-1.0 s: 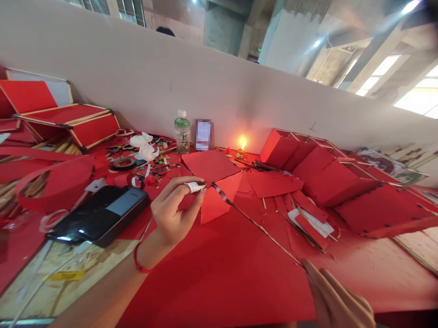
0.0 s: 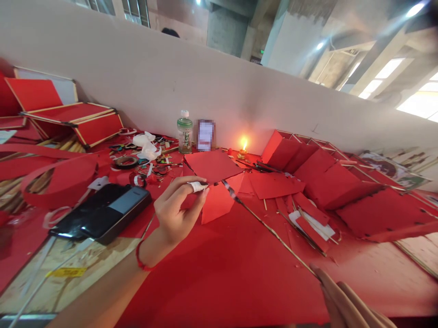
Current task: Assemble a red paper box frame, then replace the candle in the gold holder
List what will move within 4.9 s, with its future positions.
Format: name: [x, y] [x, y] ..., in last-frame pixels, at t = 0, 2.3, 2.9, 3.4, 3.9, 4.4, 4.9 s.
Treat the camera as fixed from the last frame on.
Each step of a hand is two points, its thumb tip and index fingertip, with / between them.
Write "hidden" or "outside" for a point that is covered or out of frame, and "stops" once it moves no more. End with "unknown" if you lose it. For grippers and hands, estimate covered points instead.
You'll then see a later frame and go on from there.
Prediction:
long thin stick with blackened tip: [274, 232] [306, 192] [260, 172] stops
right hand: [310, 287]/[315, 268] [329, 218]/[320, 208] [262, 177]/[257, 179] [258, 173]/[257, 175] stops

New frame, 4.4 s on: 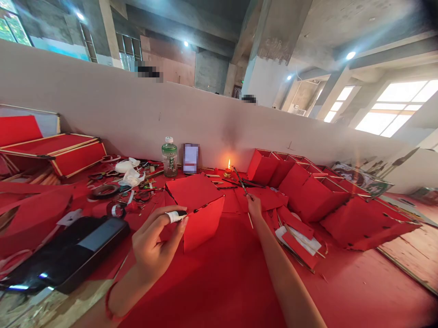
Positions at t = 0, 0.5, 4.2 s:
left hand: [182, 217]/[183, 220] [182, 219]/[184, 221] [176, 222]/[154, 219]

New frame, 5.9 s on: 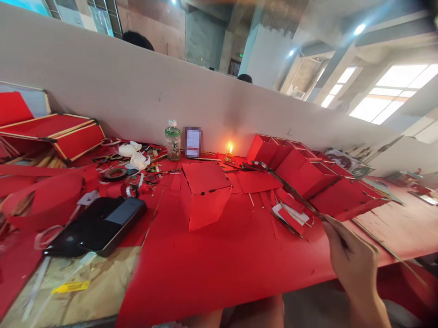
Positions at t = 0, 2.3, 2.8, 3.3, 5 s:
long thin stick with blackened tip: [305, 202] [247, 159] [248, 161] [249, 164] [308, 213]
right hand: [324, 224]/[319, 216] [255, 167]/[254, 167] unknown

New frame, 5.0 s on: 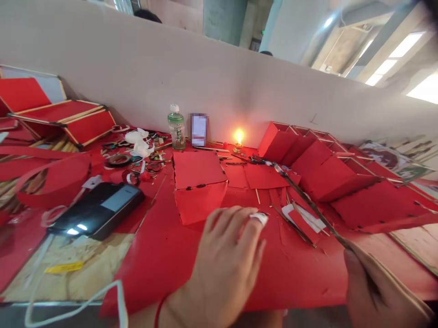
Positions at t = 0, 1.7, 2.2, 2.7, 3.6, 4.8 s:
long thin stick with blackened tip: [325, 223] hidden [329, 233] [288, 226] [291, 228] hidden
left hand: [260, 244]/[268, 231] [231, 170]/[247, 159] [230, 178]/[240, 174] [253, 172]/[239, 165] [233, 181]/[238, 168] [228, 184]/[235, 173]

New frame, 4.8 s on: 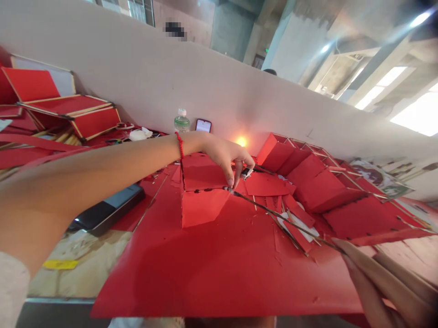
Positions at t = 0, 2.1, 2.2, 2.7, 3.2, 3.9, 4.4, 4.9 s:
red paper box: [203, 190] [202, 189] [202, 189] [202, 189] [202, 189] [205, 190] [203, 188] [202, 199]
long thin stick with blackened tip: hidden hidden [293, 214] [287, 216] [275, 229] [243, 237] [275, 239] [262, 191]
left hand: [233, 188]/[239, 178] [214, 148]/[213, 138] [203, 148]/[202, 139] [194, 152]/[191, 143] [195, 149]/[193, 143] [187, 209]/[164, 162] [190, 203]/[170, 171] [200, 239]/[154, 216]

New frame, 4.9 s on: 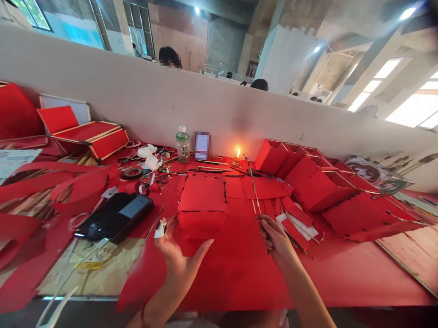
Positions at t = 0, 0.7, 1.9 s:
red paper box: [203, 206] [203, 203] [197, 197]
long thin stick with blackened tip: [256, 196] [264, 170] [252, 169]
left hand: [204, 241]/[164, 223] [190, 223]/[170, 187] [195, 215]/[172, 200]
right hand: [263, 218]/[258, 219] [270, 181]/[265, 178] [252, 177]/[256, 175]

